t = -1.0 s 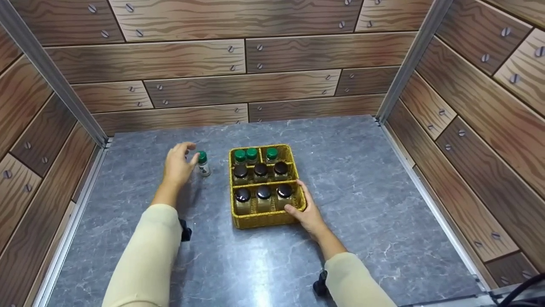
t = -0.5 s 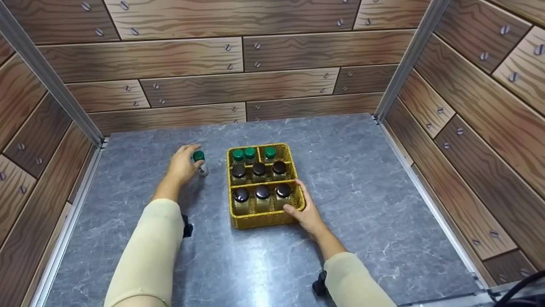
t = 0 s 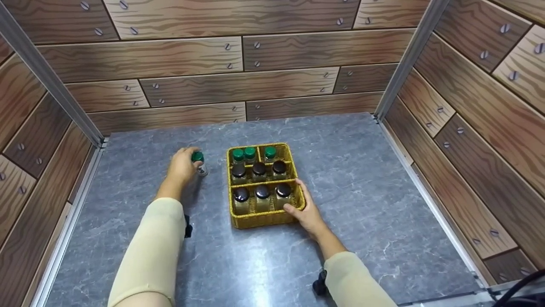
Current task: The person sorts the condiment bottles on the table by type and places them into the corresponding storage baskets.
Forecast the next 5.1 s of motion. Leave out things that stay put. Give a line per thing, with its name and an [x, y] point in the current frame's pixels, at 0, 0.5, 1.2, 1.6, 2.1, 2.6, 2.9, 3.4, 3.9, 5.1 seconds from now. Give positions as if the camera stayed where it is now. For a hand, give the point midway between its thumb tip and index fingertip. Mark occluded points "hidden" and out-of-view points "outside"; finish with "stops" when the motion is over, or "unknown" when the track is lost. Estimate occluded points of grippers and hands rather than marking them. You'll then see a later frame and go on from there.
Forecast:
small green-capped spice bottle: [200, 163] [200, 162] [199, 163] [202, 165] [206, 157] [215, 151] [226, 146] [242, 143] [260, 141] [283, 148]
left hand: [211, 159] [211, 160] [211, 160] [214, 164] [218, 153] [228, 147] [240, 142] [258, 139] [275, 138] [295, 145]

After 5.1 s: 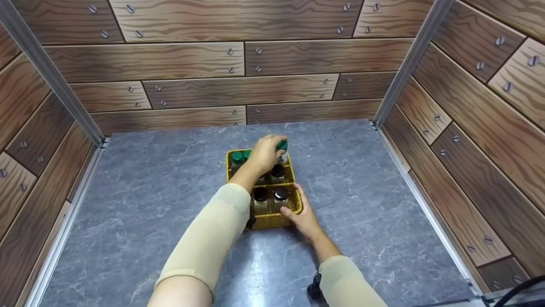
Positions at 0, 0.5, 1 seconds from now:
left hand: [294, 149] [291, 156] [291, 160]

